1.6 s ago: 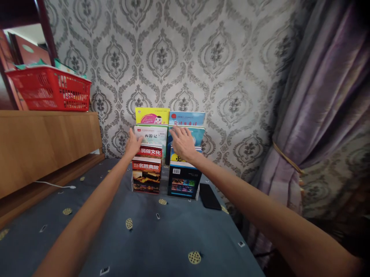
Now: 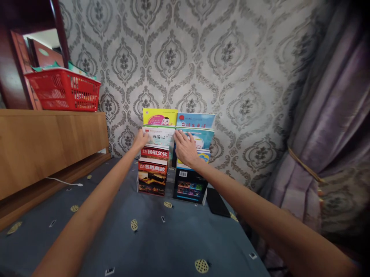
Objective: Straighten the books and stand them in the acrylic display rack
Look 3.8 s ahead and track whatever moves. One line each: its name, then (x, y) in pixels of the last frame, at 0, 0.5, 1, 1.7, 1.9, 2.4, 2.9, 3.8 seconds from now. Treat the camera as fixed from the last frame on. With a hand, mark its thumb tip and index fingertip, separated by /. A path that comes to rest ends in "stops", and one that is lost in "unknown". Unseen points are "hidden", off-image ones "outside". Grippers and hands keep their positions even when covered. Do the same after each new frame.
left hand: (147, 135)/(147, 134) (147, 136)/(148, 133) (147, 136)/(147, 133) (169, 113)/(174, 104) (176, 114)/(179, 105) (174, 114)/(175, 112) (171, 112)/(175, 112) (174, 110)/(175, 109)
right hand: (178, 146)/(174, 135) (177, 146)/(173, 136) (177, 147)/(173, 136) (180, 155)/(176, 143) (185, 160)/(180, 148) (189, 166)/(183, 155) (192, 170)/(186, 159) (198, 189)/(190, 179)

